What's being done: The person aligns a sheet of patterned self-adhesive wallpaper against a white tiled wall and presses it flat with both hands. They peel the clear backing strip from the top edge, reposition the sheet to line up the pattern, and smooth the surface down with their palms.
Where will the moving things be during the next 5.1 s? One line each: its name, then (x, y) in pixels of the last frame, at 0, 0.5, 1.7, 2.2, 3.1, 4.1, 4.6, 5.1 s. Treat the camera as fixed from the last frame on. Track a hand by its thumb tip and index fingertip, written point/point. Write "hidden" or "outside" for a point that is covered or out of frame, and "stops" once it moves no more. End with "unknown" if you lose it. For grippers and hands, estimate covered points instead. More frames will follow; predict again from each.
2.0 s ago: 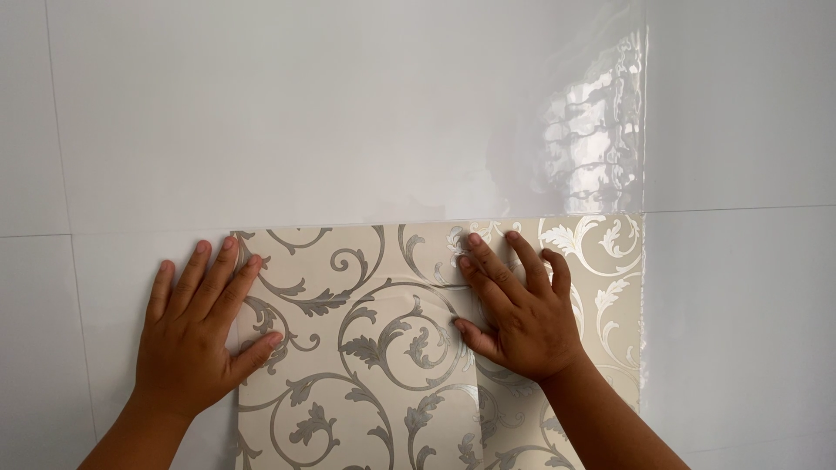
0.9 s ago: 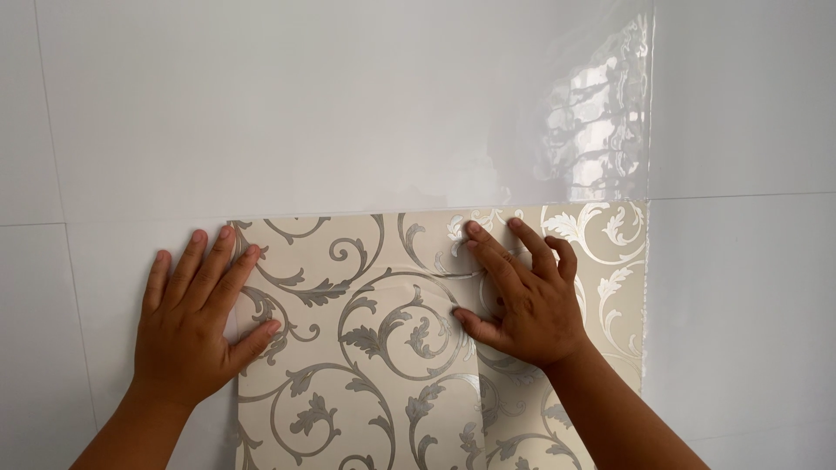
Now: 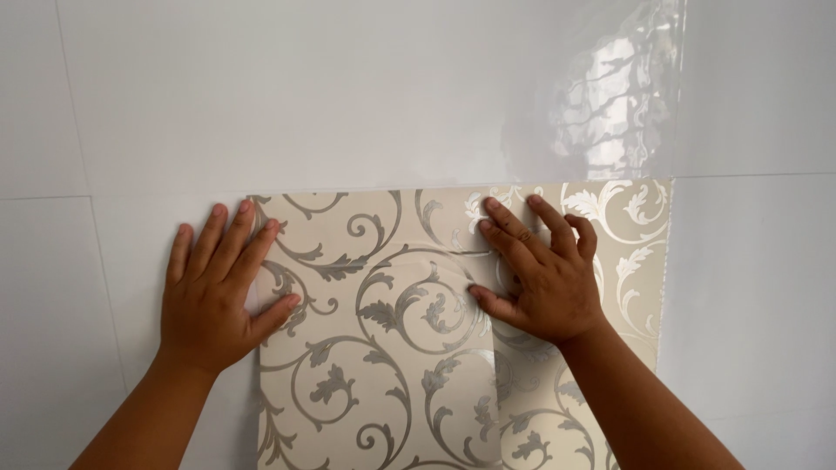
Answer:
left hand: (300, 295)/(271, 222) (302, 292)/(273, 222) (311, 310)/(271, 223) (312, 310)/(272, 221) (302, 293)/(272, 222) (301, 295)/(271, 221) (307, 296)/(291, 233) (309, 296)/(294, 234)
right hand: (466, 283)/(485, 220) (473, 298)/(482, 223) (464, 329)/(471, 225) (463, 326)/(471, 226) (463, 325)/(471, 227) (463, 317)/(475, 226) stops

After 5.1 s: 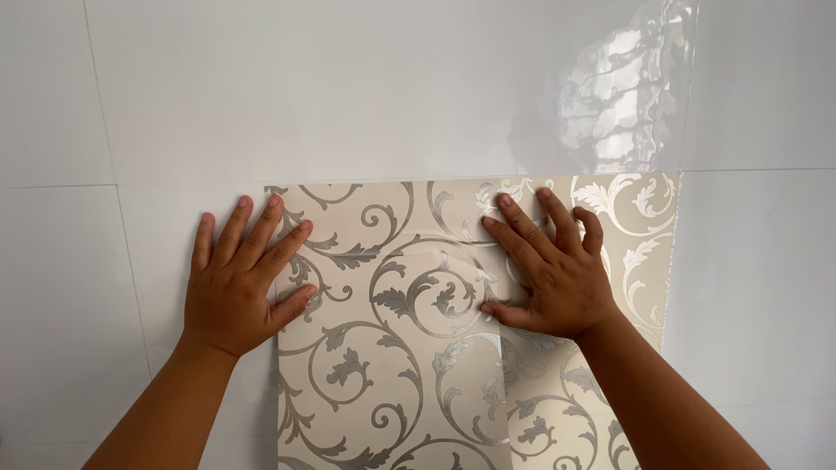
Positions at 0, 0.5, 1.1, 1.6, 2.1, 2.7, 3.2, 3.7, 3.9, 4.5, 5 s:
left hand: (319, 283)/(304, 221) (319, 284)/(307, 222) (315, 282)/(304, 221) (316, 282)/(305, 221) (316, 283)/(305, 222) (317, 285)/(304, 224) (317, 286)/(304, 223) (319, 286)/(305, 224) (320, 284)/(306, 222) (341, 298)/(322, 217) (370, 304)/(391, 217)

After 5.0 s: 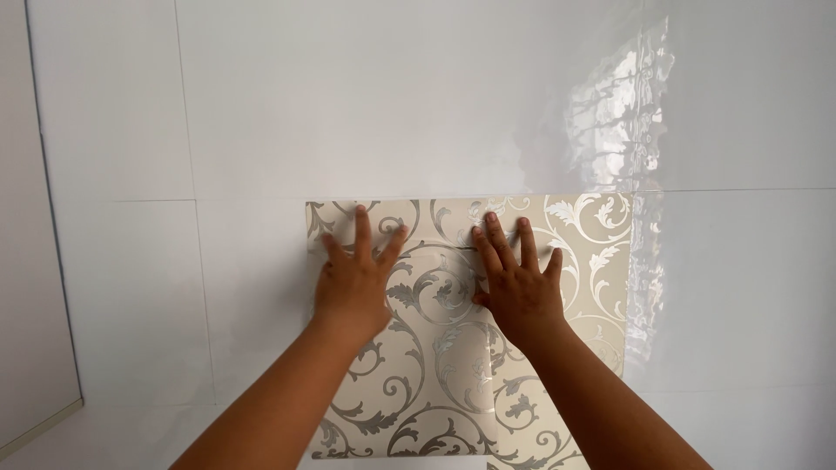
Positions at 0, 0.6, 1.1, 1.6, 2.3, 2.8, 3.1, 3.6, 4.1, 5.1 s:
left hand: (373, 308)/(393, 226) (386, 306)/(403, 223) (387, 308)/(402, 224) (386, 306)/(403, 223) (387, 311)/(405, 221) (388, 312)/(405, 220) (388, 314)/(405, 221) (388, 313)/(405, 220) (388, 314)/(404, 219) (424, 286)/(406, 221)
right hand: (480, 298)/(477, 229) (451, 310)/(439, 251) (457, 291)/(459, 227) (467, 304)/(463, 225) (472, 285)/(469, 224) stops

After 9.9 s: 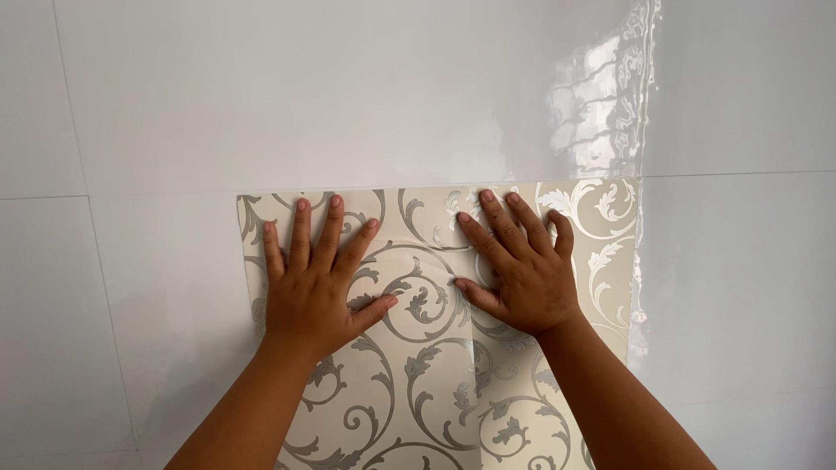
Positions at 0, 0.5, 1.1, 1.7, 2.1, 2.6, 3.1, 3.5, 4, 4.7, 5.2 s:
loose cream wallpaper sheet with silver scrolls: (363, 336) (364, 337) (368, 337) (376, 336) (375, 345) (382, 339) (394, 380) outside outside hidden hidden
left hand: (395, 297)/(374, 222) (395, 298)/(374, 222) (399, 297)/(377, 222) (408, 299)/(382, 222) (376, 281)/(335, 233) (305, 321)/(240, 306) (317, 396)/(323, 378) outside outside unknown
right hand: (453, 277)/(460, 212) (455, 278)/(461, 213) (456, 278)/(465, 214) (439, 288)/(458, 219) (438, 290)/(458, 221) (441, 284)/(465, 213) (452, 370)/(505, 287) outside/(530, 440) outside/(571, 448) unknown

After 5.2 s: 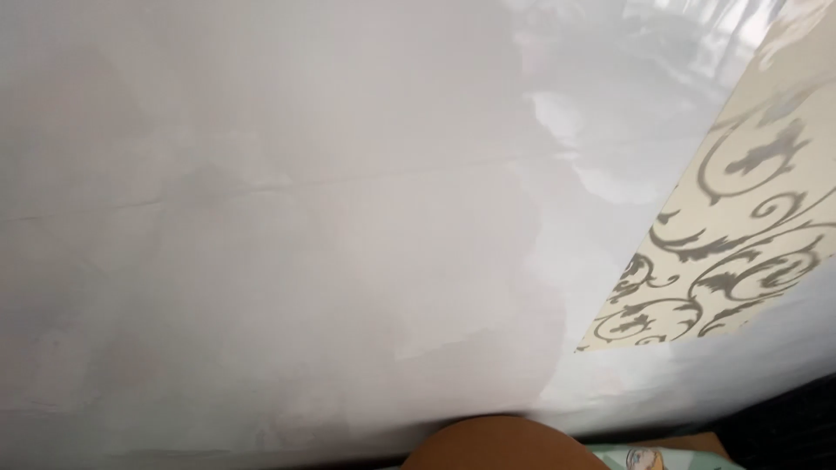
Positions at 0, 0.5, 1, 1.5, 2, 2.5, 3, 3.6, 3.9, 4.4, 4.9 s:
round brown stool: (499, 450) (499, 450) outside outside hidden hidden hidden hidden hidden hidden hidden

